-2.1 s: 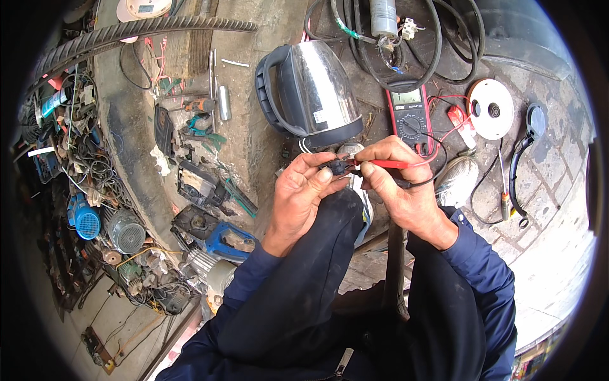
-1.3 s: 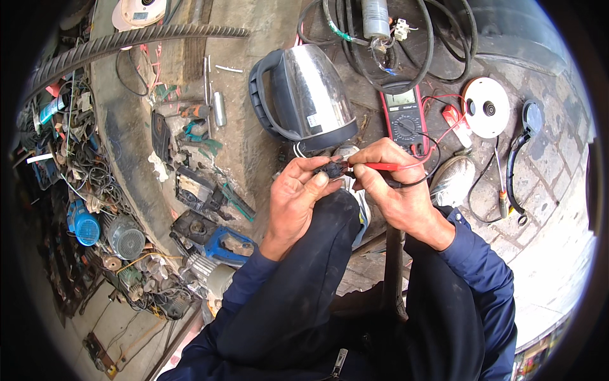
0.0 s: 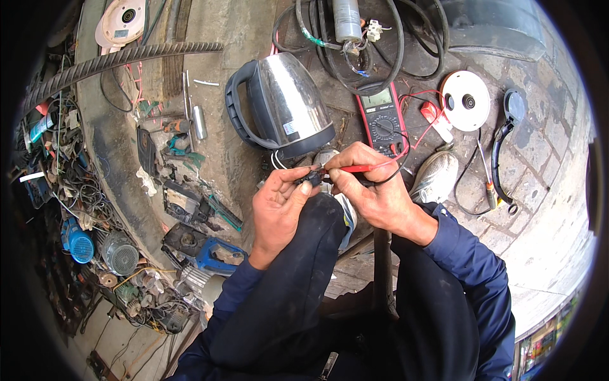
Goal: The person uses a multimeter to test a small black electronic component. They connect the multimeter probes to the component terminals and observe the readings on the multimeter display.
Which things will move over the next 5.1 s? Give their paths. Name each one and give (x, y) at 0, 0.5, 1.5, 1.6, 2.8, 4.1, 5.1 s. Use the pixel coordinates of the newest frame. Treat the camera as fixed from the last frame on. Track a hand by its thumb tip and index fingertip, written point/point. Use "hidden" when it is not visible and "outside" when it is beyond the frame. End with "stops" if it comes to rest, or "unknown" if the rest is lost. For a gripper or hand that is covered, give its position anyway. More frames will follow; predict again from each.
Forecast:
small black electronic component: (315, 177) (316, 177) (314, 174) (314, 174) (316, 177) (324, 191) (325, 197)
left hand: (307, 184)/(306, 170) (308, 185)/(307, 171) (301, 177)/(304, 165) (301, 177)/(304, 165) (307, 182)/(305, 170) (318, 185)/(324, 178) (319, 186)/(322, 184)

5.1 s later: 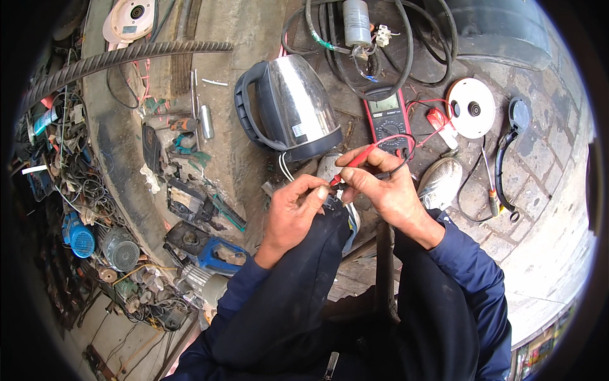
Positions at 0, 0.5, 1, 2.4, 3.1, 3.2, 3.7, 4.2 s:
right hand: (347, 172)/(341, 165) (348, 172)/(343, 161) (349, 173)/(344, 164) (355, 163)/(346, 161) (356, 171)/(347, 170) (355, 171)/(346, 169) (350, 175)/(343, 167) (347, 177)/(342, 166)

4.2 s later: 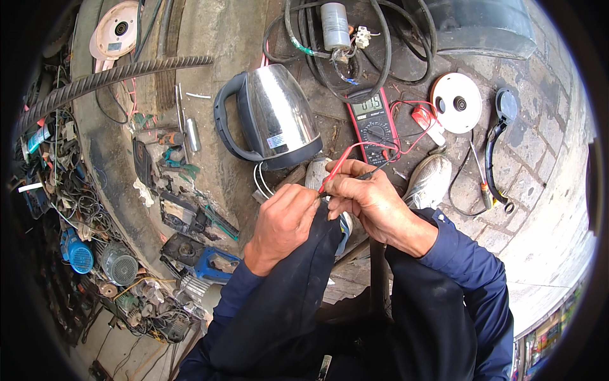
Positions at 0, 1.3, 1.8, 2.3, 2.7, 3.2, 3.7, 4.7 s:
red multimeter probe: (335, 170) (337, 169) (345, 178) (352, 174) (352, 176) (352, 175) (352, 177) (342, 183)
black multimeter probe: (352, 181) (347, 177) (336, 173) (337, 171) (335, 171) (335, 171) (329, 168) (319, 165)
right hand: (331, 181)/(327, 171) (323, 190)/(329, 186) (325, 187)/(329, 180) (329, 183)/(334, 183) (327, 187)/(335, 187) (328, 187)/(334, 187) (329, 185)/(332, 184) (334, 195)/(333, 187)

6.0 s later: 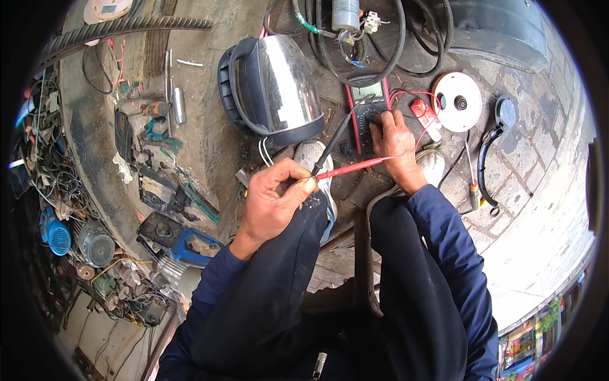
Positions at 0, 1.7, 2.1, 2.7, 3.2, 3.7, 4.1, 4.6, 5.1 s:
right hand: (375, 126)/(380, 121) (379, 130)/(373, 122) (379, 130)/(372, 122) (373, 126)/(373, 120) (376, 128)/(373, 121) (374, 126)/(373, 120) (373, 126)/(374, 120) (331, 197)/(327, 179) (330, 187)/(311, 157)

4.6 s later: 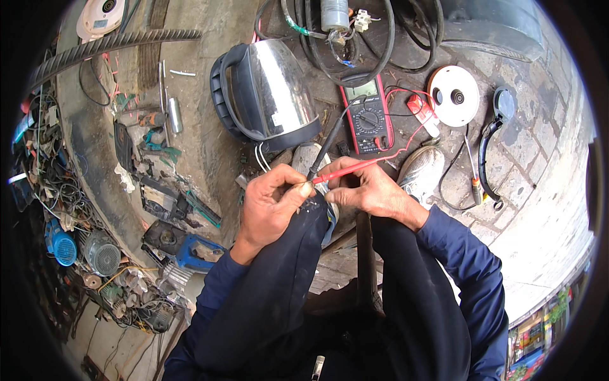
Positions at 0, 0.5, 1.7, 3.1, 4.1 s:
right hand: (330, 199)/(325, 181) (325, 190)/(306, 160) (318, 161)/(310, 154) (326, 159)/(321, 147) (320, 167)/(315, 154)

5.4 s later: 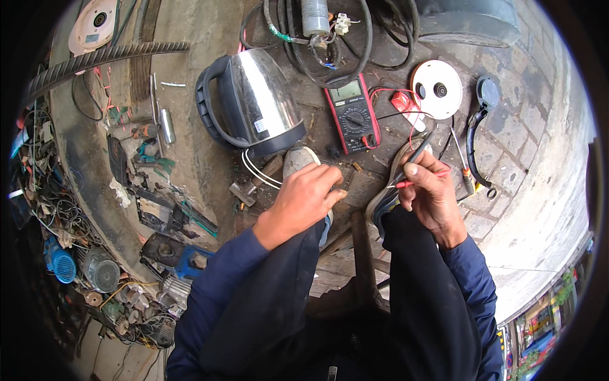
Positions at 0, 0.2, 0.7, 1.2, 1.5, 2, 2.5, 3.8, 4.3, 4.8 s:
red multimeter probe: (419, 180) (400, 189) (369, 225) (365, 230) (365, 229) (368, 221) (368, 221) (365, 223) (366, 223) (415, 200)
black multimeter probe: (411, 160) (386, 170) (341, 227) (336, 238) (337, 236) (343, 221) (343, 220) (341, 227) (341, 227) (398, 188)
left hand: (340, 195)/(336, 181) (341, 184)/(336, 172) (360, 176)/(365, 182) (381, 175)/(384, 184) (381, 173)/(385, 182) (336, 180)/(347, 183) (338, 180)/(345, 184) (383, 191)/(383, 193) (380, 185)/(379, 187) (362, 163)/(359, 159)
right hand: (406, 167)/(402, 166) (377, 188)/(383, 188) (345, 248)/(350, 246) (343, 260)/(349, 257) (343, 257)/(349, 255) (348, 245)/(352, 243) (347, 244)/(348, 242) (344, 249)/(351, 244) (346, 249)/(350, 245) (388, 208)/(388, 201)

